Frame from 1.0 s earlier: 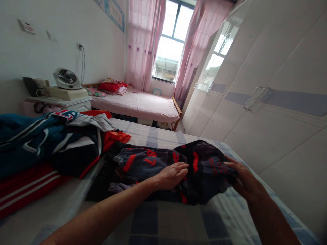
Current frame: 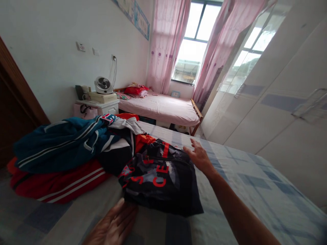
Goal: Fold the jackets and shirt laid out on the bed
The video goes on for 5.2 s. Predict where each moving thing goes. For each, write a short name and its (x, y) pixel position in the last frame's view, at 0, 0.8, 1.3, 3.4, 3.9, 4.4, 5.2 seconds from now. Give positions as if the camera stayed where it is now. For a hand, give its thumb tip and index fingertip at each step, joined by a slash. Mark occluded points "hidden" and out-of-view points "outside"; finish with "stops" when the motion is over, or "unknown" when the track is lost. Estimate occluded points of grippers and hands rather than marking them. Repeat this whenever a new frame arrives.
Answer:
black jacket with red lettering: (163, 178) (193, 193) (194, 192) (306, 208) stops
teal jacket with letter A: (66, 142) (66, 142) (66, 142) (66, 142) (66, 142) (69, 138) (188, 169)
right hand: (182, 148)/(184, 141) (232, 204)/(226, 195) (218, 177)/(212, 183) unknown

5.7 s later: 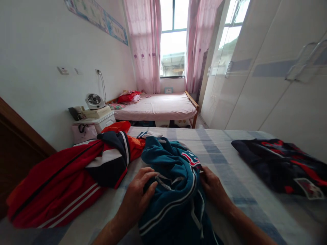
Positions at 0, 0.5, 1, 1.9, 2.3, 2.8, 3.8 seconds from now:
teal jacket with letter A: (174, 191) (171, 196) (176, 186) (165, 212) hidden (192, 177) (187, 178)
left hand: (156, 183)/(159, 176) (151, 154)/(152, 158) (114, 143)/(117, 142) (108, 174)/(110, 179) unknown
right hand: (197, 173)/(194, 170) (194, 161)/(190, 162) (262, 185)/(255, 186) (196, 165)/(193, 165) unknown

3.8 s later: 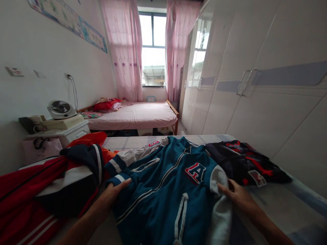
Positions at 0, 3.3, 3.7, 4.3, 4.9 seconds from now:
teal jacket with letter A: (166, 187) (168, 129) (165, 181) stops
left hand: (132, 179)/(130, 178) (94, 126)/(98, 125) (104, 190)/(105, 188) (107, 193)/(106, 184) (127, 160)/(120, 155)
right hand: (219, 183)/(219, 180) (246, 115)/(241, 119) (233, 186)/(230, 188) (236, 192)/(235, 186) (196, 179)/(192, 180)

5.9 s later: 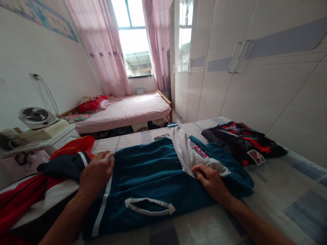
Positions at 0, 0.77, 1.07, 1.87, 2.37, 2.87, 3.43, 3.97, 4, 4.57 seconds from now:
teal jacket with letter A: (163, 178) (169, 175) (170, 171) (177, 171) (174, 177) (168, 180) (164, 180) (164, 180) (164, 179) (164, 177)
left hand: (117, 161)/(117, 154) (163, 139)/(164, 138) (177, 129)/(174, 127) (158, 124)/(159, 117) (127, 186)/(122, 171) (114, 188)/(115, 176) (120, 208)/(123, 187) (122, 154)/(123, 148) (123, 153)/(124, 147) (121, 152)/(122, 151)
right hand: (196, 171)/(193, 173) (197, 172)/(192, 175) (197, 173)/(192, 175) (197, 172)/(191, 174) (196, 175)/(192, 173) (205, 173)/(204, 174) (211, 174)/(205, 169) (184, 134)/(182, 131) (183, 133)/(181, 130) (180, 124)/(181, 125)

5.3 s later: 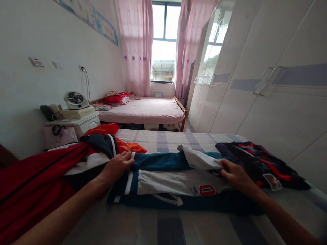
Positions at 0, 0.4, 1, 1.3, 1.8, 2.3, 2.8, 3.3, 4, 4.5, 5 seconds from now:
left hand: (126, 162)/(134, 164) (147, 160)/(151, 155) (187, 146)/(185, 158) (194, 149)/(193, 151) (182, 153)/(186, 154) (164, 170)/(161, 162) (146, 162)/(149, 150) (149, 150)/(147, 153) (153, 161)/(154, 153) (159, 180)/(160, 167) (170, 179)/(168, 167)
right hand: (220, 171)/(216, 168) (214, 167)/(211, 170) (216, 169)/(212, 170) (216, 170)/(212, 169) (218, 176)/(212, 171) (217, 160)/(213, 163) (215, 164)/(211, 166) (212, 155)/(211, 158) (209, 151)/(207, 145) (207, 167)/(206, 158) (265, 199)/(259, 200)

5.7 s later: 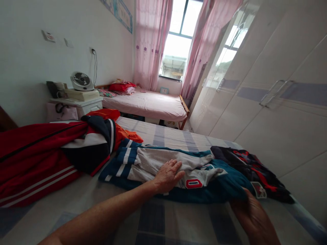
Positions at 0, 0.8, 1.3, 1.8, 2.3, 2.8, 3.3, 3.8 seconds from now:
teal jacket with letter A: (176, 175) (135, 169) (139, 168) (165, 170) (161, 182) (161, 177) (164, 173) (165, 167)
right hand: (230, 178)/(224, 174) (147, 145)/(147, 137) (159, 143)/(161, 148) (195, 168)/(194, 170) (169, 168)/(170, 154) (174, 164)/(177, 155) (188, 158)/(183, 159) (186, 160)/(180, 166)

